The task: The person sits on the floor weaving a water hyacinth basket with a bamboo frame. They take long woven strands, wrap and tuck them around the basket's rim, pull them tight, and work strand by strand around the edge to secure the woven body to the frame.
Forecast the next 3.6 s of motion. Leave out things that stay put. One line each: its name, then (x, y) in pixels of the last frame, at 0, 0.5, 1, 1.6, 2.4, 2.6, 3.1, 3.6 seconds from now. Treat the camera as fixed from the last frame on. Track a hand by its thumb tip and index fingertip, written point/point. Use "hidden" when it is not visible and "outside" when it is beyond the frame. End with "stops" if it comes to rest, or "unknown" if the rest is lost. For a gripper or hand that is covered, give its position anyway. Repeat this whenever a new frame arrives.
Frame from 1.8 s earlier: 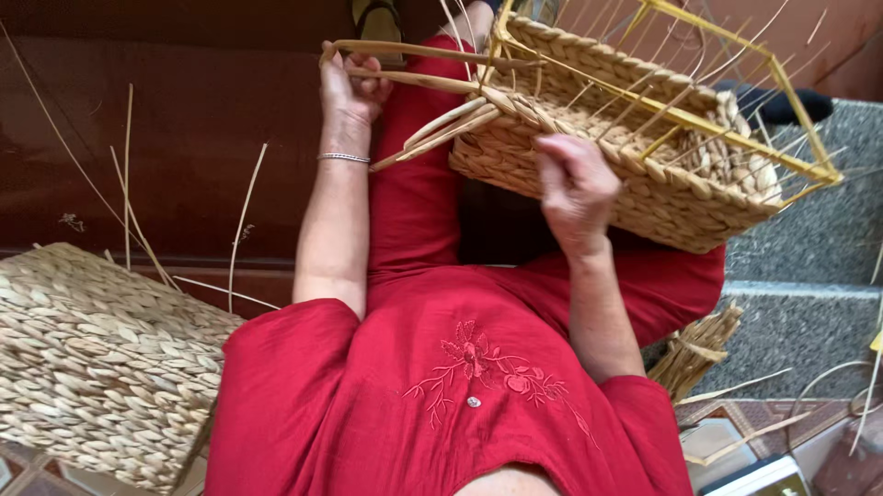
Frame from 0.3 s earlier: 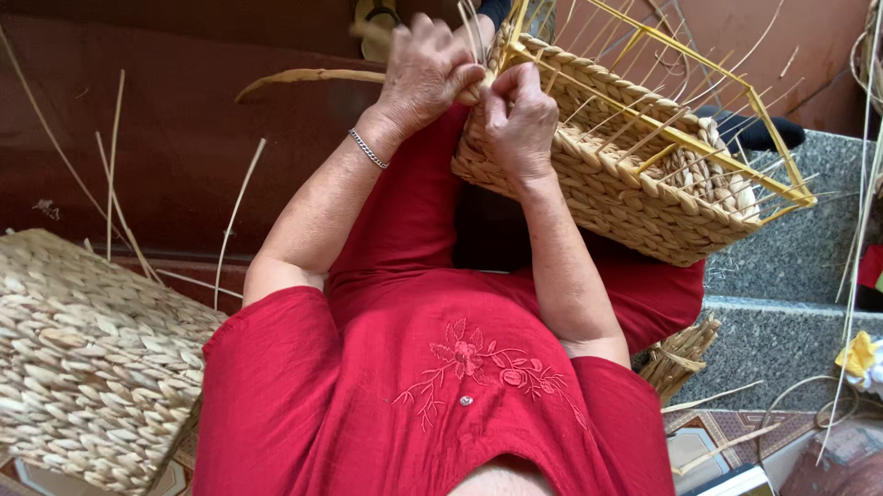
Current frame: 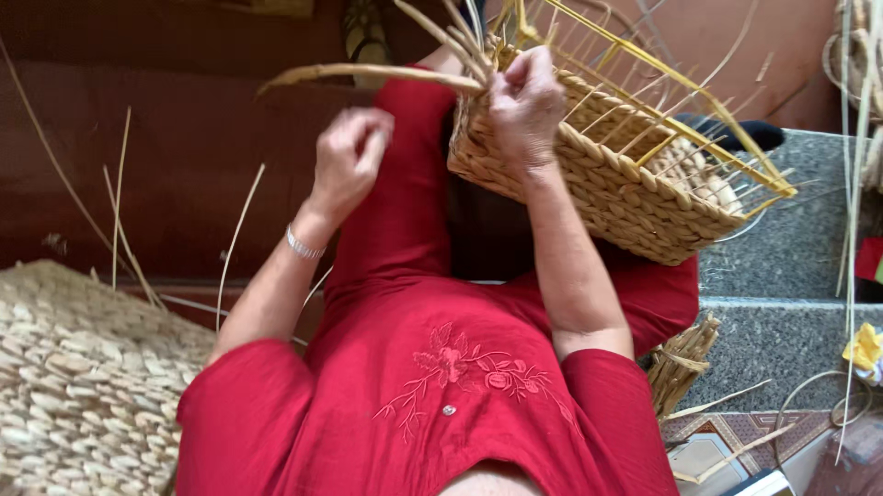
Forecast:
woven water hyacinth basket with yellow frame: (607, 154) (678, 165) (671, 263) (645, 282) (658, 298) (646, 286) (657, 262) (677, 280)
long thin water hyacinth strand: (366, 72) (552, 249) (600, 397) (552, 407) (594, 450) (587, 443) (589, 410) (574, 406)
left hand: (397, 135)/(403, 128) (525, 140)/(518, 88) (530, 271)/(519, 212) (610, 316)/(628, 309) (656, 333)/(692, 325) (646, 296)/(671, 290) (677, 272)/(691, 264) (651, 254)/(669, 256)
right hand: (509, 80)/(526, 82) (858, 162)/outside (771, 292)/(772, 272) (703, 306)/(728, 298) (688, 308)/(699, 308) (686, 323)/(703, 312) (725, 268)/(733, 277) (711, 269)/(748, 261)

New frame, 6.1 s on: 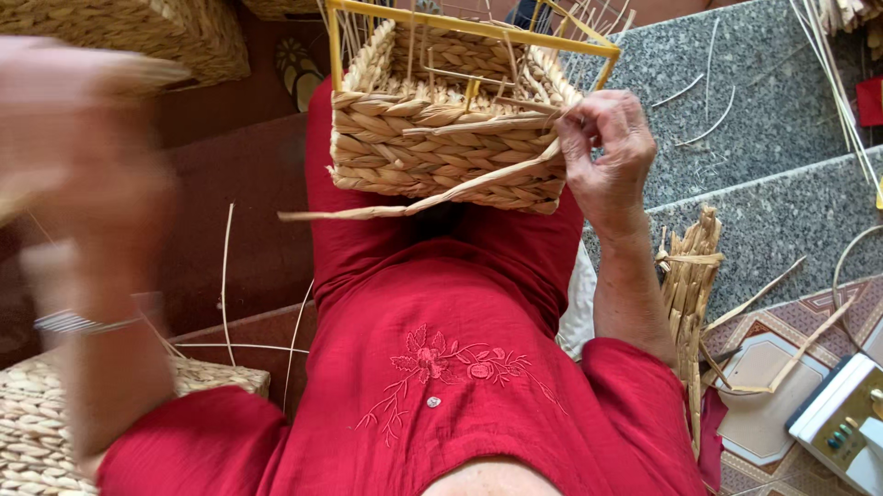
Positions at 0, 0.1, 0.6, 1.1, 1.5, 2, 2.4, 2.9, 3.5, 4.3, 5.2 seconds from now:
woven water hyacinth basket with yellow frame: (453, 117) (450, 112) (433, 95) (439, 104) (443, 108) (439, 103) (438, 95) (447, 100) (461, 107) (453, 106) (457, 99)
long thin water hyacinth strand: (428, 204) (439, 199) (444, 191) (532, 143) (486, 127) (402, 50) (395, 4) (434, 92) (426, 111) (319, 86) (341, 95)
thick ridged water hyacinth strand: hidden (155, 180) (323, 158) (339, 157) (319, 177) (295, 203) (395, 243) (420, 218) (420, 229) (285, 152) (379, 151)
right hand: (557, 117)/(572, 114) (554, 123)/(569, 124) (546, 136)/(558, 129) (553, 92)/(575, 67) (536, 98)/(528, 81) (539, 95)/(538, 91) (531, 84)/(532, 77) (514, 101)/(522, 108) (529, 86)/(542, 90) (509, 125)/(505, 106) (530, 103)/(525, 86)

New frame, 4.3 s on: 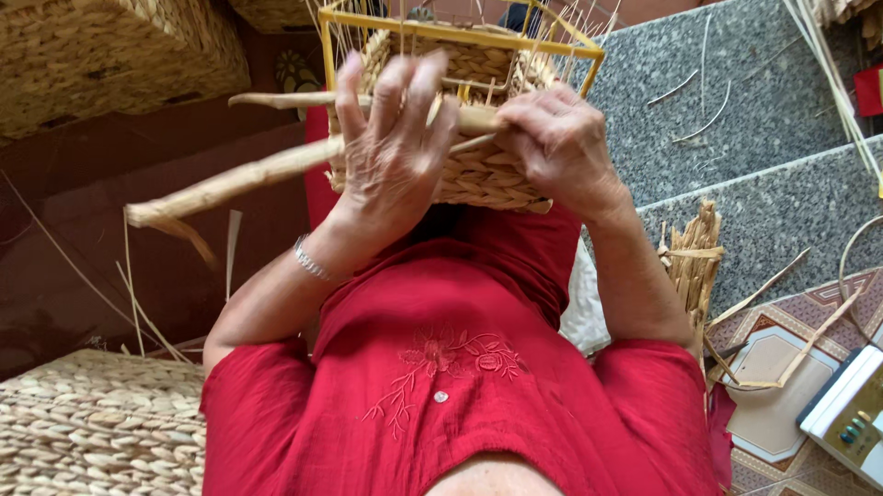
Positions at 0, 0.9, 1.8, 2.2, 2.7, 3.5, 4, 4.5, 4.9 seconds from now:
woven water hyacinth basket with yellow frame: (448, 113) (452, 105) (461, 113) (460, 108) (450, 103) (445, 95) (447, 87) (432, 98) (416, 86)
long thin water hyacinth strand: (320, 99) (341, 106) (438, 166) (426, 158) (354, 152) (244, 88) (456, 200) (419, 225) (414, 214)
thick ridged water hyacinth strand: (290, 163) (380, 159) (277, 147) (269, 128) (338, 110) (323, 110) (323, 110) (324, 147) (317, 150)
left hand: (436, 128)/(444, 105) (504, 101)/(503, 88) (400, 133)/(409, 120) (394, 115)/(370, 110) (350, 157)/(339, 150) (177, 47)/outside (464, 148)/(477, 106) unknown
right hand: (504, 129)/(499, 111) (523, 107)/(518, 91) (506, 95)/(513, 106) (499, 86)/(518, 82) (490, 117)/(477, 94) (460, 141)/(461, 94) (472, 138)/(485, 125) (444, 161)/(475, 160) (433, 167)/(460, 163)

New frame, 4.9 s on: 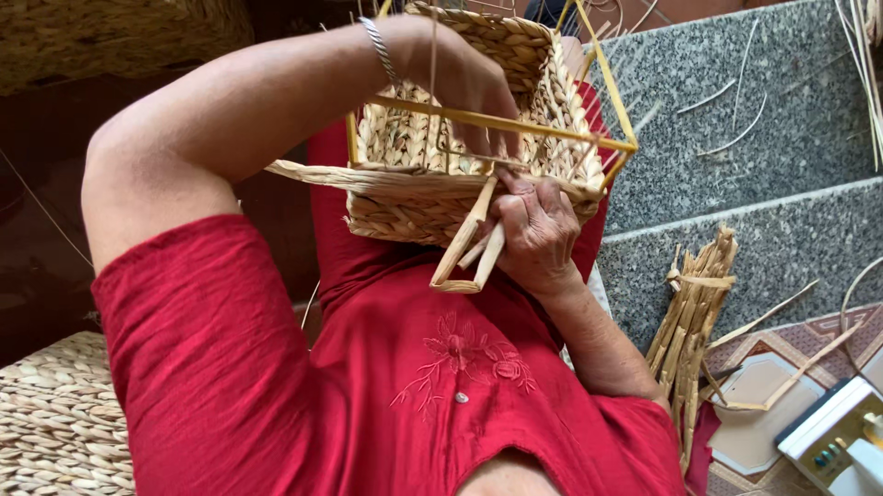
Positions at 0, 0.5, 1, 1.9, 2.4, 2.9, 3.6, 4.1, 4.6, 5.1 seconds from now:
woven water hyacinth basket with yellow frame: (472, 131) (482, 137) (484, 135) (482, 159) (486, 161) (491, 169) (495, 175) (486, 165) (485, 158) (486, 154)
long thin water hyacinth strand: (455, 251) (505, 176) (463, 99) (467, 141) (455, 147) (441, 155) (459, 169) (437, 168) (451, 179) (457, 183)
thick ridged water hyacinth strand: (366, 180) (378, 186) (377, 189) (389, 205) (389, 205) (389, 205) (389, 205) (375, 208) (373, 201) (389, 198)
left hand: (472, 151)/(500, 149) (491, 110)/(486, 104) (491, 110)/(487, 107) (463, 121)/(449, 124) (447, 103)/(436, 115) (400, 149)/(408, 123) (411, 167)/(404, 164) (390, 145)/(384, 137) (418, 185)/(407, 182) (538, 104)/(526, 91)
right hand: (480, 210)/(508, 211) (505, 224)/(535, 218) (502, 193)/(518, 177) outside outside outside (553, 244)/(556, 233) (509, 173)/(499, 158) (510, 156)/(502, 148) (527, 132)/(522, 126)

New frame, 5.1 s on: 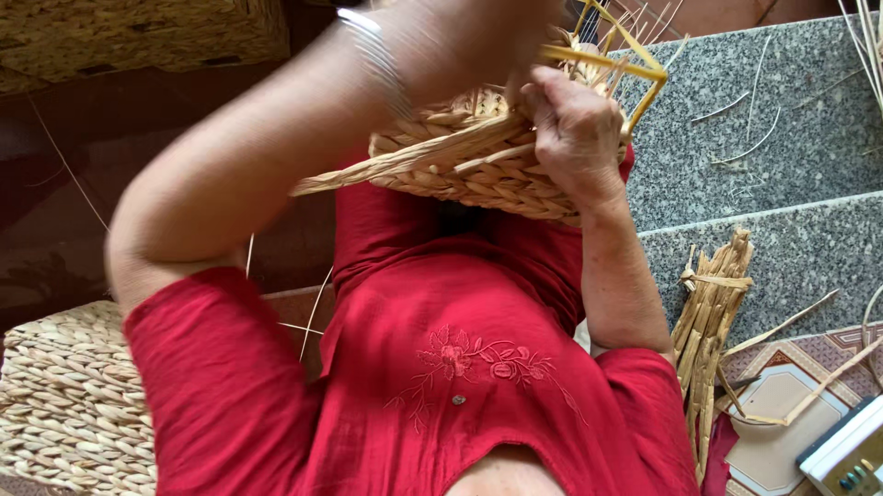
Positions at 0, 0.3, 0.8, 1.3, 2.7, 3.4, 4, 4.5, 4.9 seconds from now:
woven water hyacinth basket with yellow frame: (499, 121) (518, 104) (513, 105) (515, 108) (512, 105) (515, 112) (513, 117) (524, 109) (522, 114)
long thin water hyacinth strand: (470, 105) (475, 97) (475, 97) (378, 118) (482, 115) (493, 122) (419, 213) (512, 123) (512, 129)
thick ridged water hyacinth strand: (400, 161) (480, 122) (432, 207) (420, 201) (451, 193) (462, 205) stops
left hand: (555, 36)/(544, 24) (488, 162)/(496, 134) (407, 249)/(425, 209) (314, 119)/(326, 58) (514, 100)/(514, 93) (514, 111)/(506, 110) (475, 124)/(469, 121) (507, 134)/(485, 125) (504, 144)/(486, 138)
right hand: (541, 98)/(537, 92) (549, 62)/(542, 50) (547, 71)/(542, 60) (529, 146)/(535, 136) (548, 103)/(544, 95) (548, 130)/(562, 104) (641, 125)/(636, 123) (572, 131)/(583, 117) (566, 116)/(581, 120)

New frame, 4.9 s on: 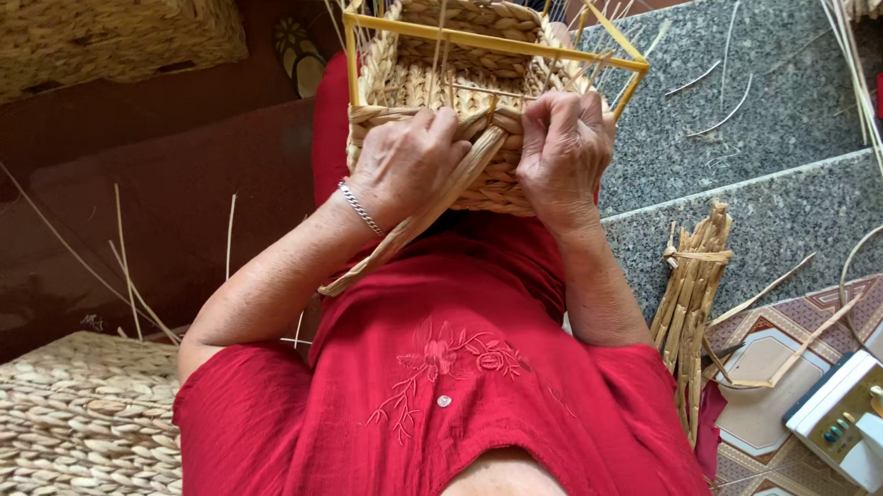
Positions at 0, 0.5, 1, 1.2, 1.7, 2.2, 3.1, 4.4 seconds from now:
long thin water hyacinth strand: (466, 124) (459, 124) (314, 139) (333, 135) (314, 134) (465, 121) (376, 179) (325, 46)
thick ridged water hyacinth strand: (425, 214) (425, 214) (417, 203) (432, 163) (355, 38) (278, 44) (341, 103) (431, 124)
left hand: (461, 140)/(442, 134) (437, 150)/(430, 129) (440, 164)/(422, 148) (419, 185)/(419, 160) (443, 137)/(448, 114) (463, 131)/(451, 140) (352, 99)/(338, 79) (431, 130)/(425, 127)
right hand: (521, 107)/(536, 110) (518, 99)/(532, 100) (491, 114)/(477, 92) (485, 106)/(472, 86) (484, 102)/(482, 87) (480, 92)/(479, 76) (466, 80)/(486, 79) (448, 86)/(445, 74)

